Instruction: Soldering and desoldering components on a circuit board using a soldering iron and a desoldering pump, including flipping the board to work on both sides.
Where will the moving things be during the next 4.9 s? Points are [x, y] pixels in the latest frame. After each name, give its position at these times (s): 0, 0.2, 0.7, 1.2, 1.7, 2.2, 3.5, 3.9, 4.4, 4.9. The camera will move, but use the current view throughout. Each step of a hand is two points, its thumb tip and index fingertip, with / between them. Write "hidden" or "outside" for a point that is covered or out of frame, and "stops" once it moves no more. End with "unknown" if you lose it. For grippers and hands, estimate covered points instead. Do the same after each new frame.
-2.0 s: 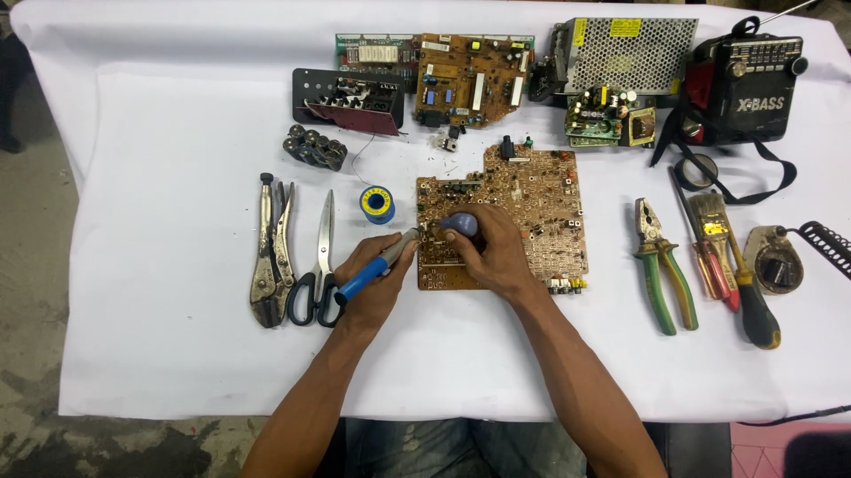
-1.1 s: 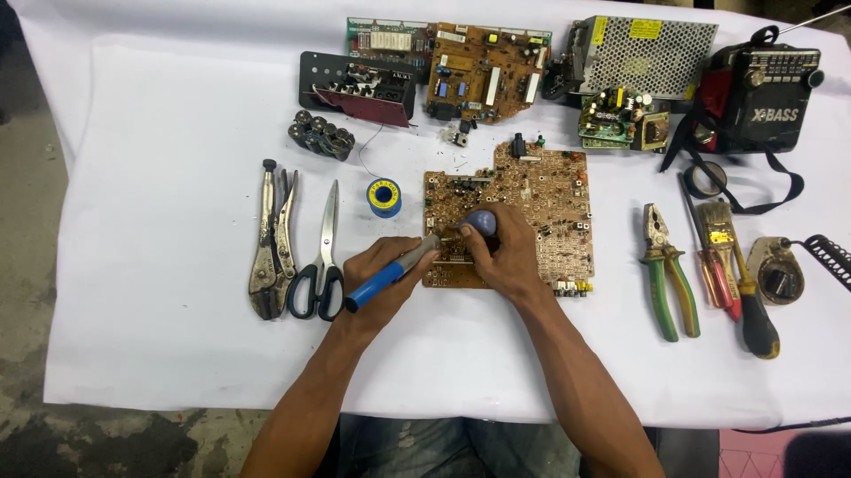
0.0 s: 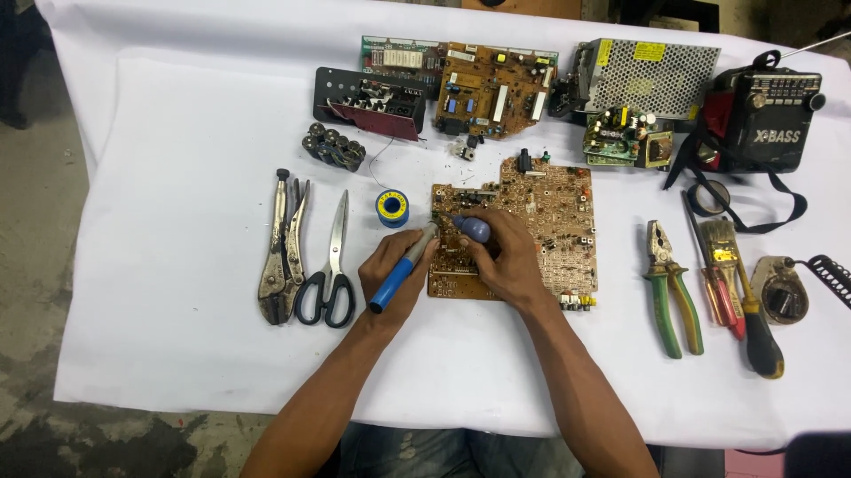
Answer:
stubby blue screwdriver: [472, 228] [470, 229] [481, 228] [488, 229] [490, 225] [485, 224] [486, 230] [491, 229] [496, 233] [502, 237]
right hand: [461, 240]/[467, 217] [459, 242]/[463, 219] [468, 237]/[476, 216] [478, 236]/[483, 222] [479, 232]/[487, 214] [472, 233]/[480, 213] [473, 238]/[481, 219] [478, 236]/[484, 221] [483, 236]/[488, 226] [488, 238]/[492, 232]

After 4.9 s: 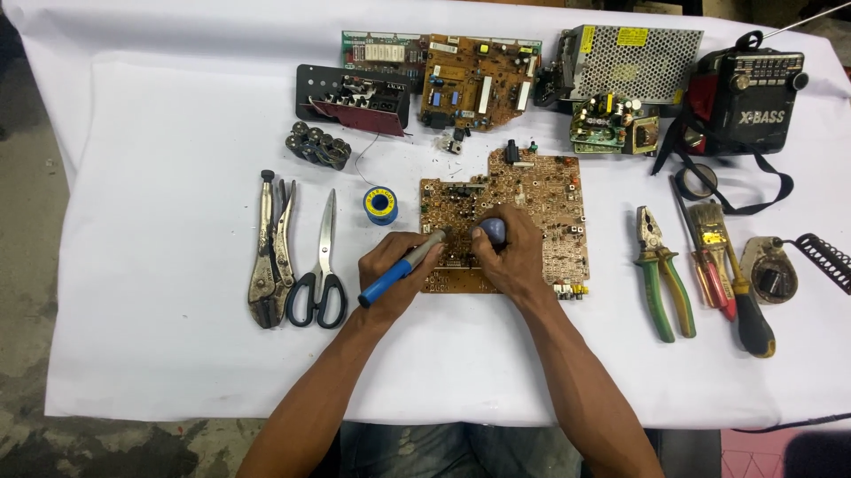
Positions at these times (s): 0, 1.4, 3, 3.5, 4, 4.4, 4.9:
large circuit board, brown on one side and green on the other: [504, 224] [504, 224] [504, 224] [504, 224] [504, 224] [500, 229] [505, 250]
blue and silver desoldering pump: [403, 267] [411, 273] [346, 270] [352, 261] stops
stubby blue screwdriver: [492, 230] [561, 247] [695, 281] stops
left hand: [437, 243]/[427, 239] [447, 249]/[439, 245] [339, 256]/[358, 237] [324, 252]/[343, 233] [369, 284]/[376, 278] [473, 288]/[435, 236] [450, 266]/[403, 226]
right hand: [478, 231]/[482, 224] [549, 254]/[554, 233] [534, 382]/[523, 377] unknown

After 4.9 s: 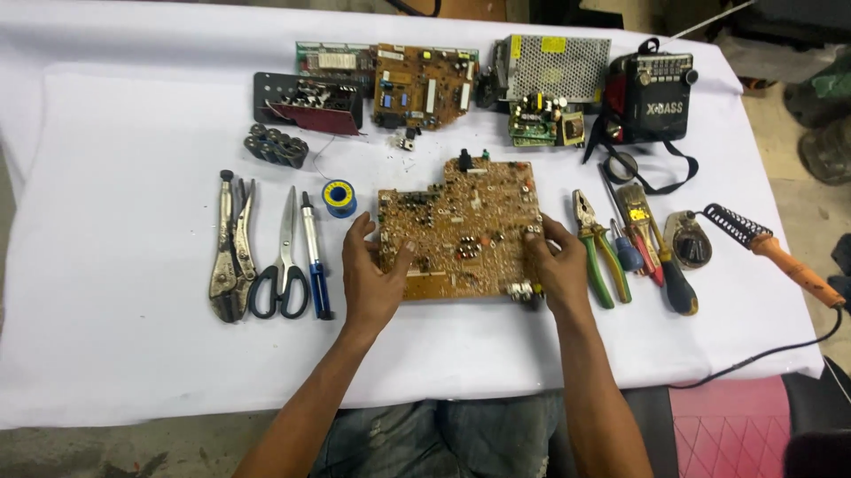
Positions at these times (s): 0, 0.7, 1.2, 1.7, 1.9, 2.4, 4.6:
large circuit board, brown on one side and green on the other: [460, 235] [495, 217] [475, 214] [471, 212] stops
left hand: [409, 247]/[364, 215] [398, 206]/[404, 201] [396, 203]/[402, 202] [391, 221]/[403, 203] [438, 258]/[433, 222] [436, 250]/[429, 224] [404, 229]/[390, 208]
right hand: [529, 236]/[541, 216] [567, 202]/[575, 201] [550, 200]/[547, 201] [549, 201]/[543, 203] [565, 218]/[555, 213] [529, 267]/[539, 244] [793, 267]/[776, 246]

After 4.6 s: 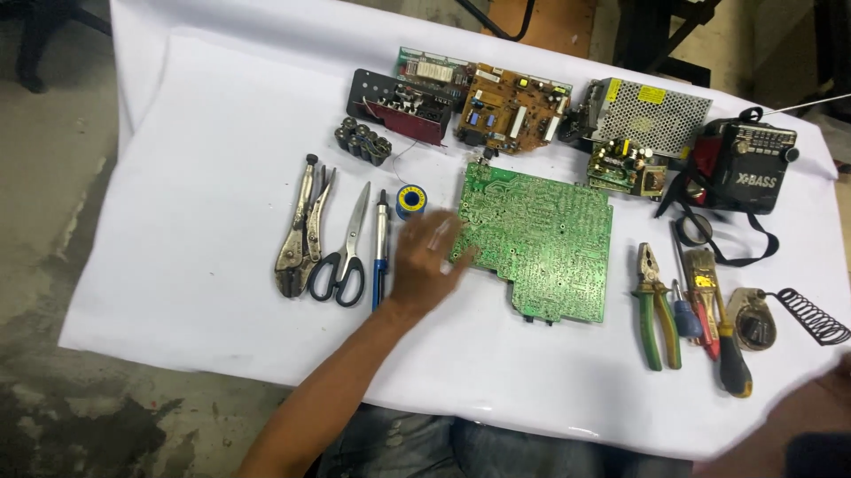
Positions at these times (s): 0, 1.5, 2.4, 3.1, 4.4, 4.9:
orange-handled soldering iron: hidden [572, 243] [594, 241] [589, 242] [570, 246] [572, 242]
blue and yellow solder wire spool: [411, 202] [470, 292] [424, 213] stops
left hand: [469, 243]/[460, 220] [472, 296]/[483, 269] [435, 241]/[441, 179] [515, 226]/[513, 225] [506, 225]/[507, 225] [507, 225]/[509, 223]
right hand: outside [533, 233]/[569, 211] [558, 218]/[598, 208] [554, 220]/[594, 209] [532, 231]/[549, 212] [534, 231]/[554, 208]

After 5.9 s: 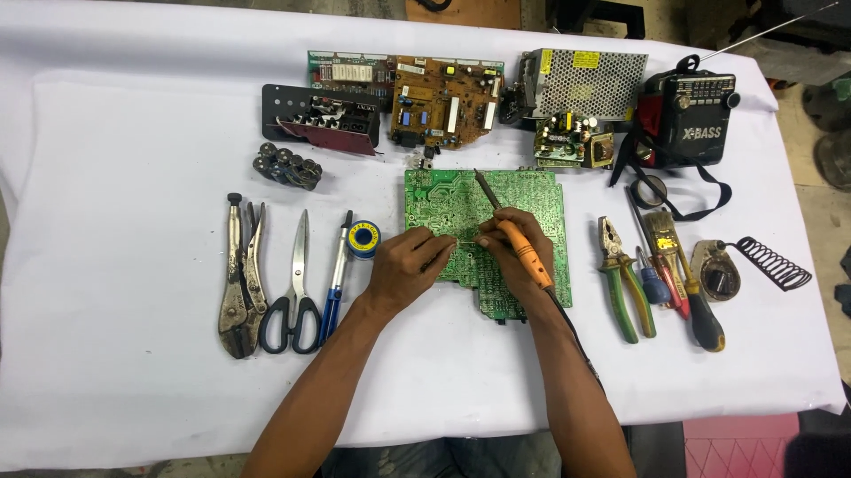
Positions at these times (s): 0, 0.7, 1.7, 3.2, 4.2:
blue and silver desoldering pump: [336, 279] [339, 274] [305, 262] stops
orange-handled soldering iron: [519, 244] [513, 249] [526, 245] [560, 244] [545, 245]
left hand: [450, 244]/[453, 243] [350, 281]/[330, 272] [463, 240]/[464, 237] [440, 230]/[441, 227] [438, 234]/[436, 233]
right hand: [479, 236]/[494, 212] [474, 243]/[486, 215] [490, 234]/[507, 205] [549, 232]/[546, 234] [530, 234]/[532, 237]

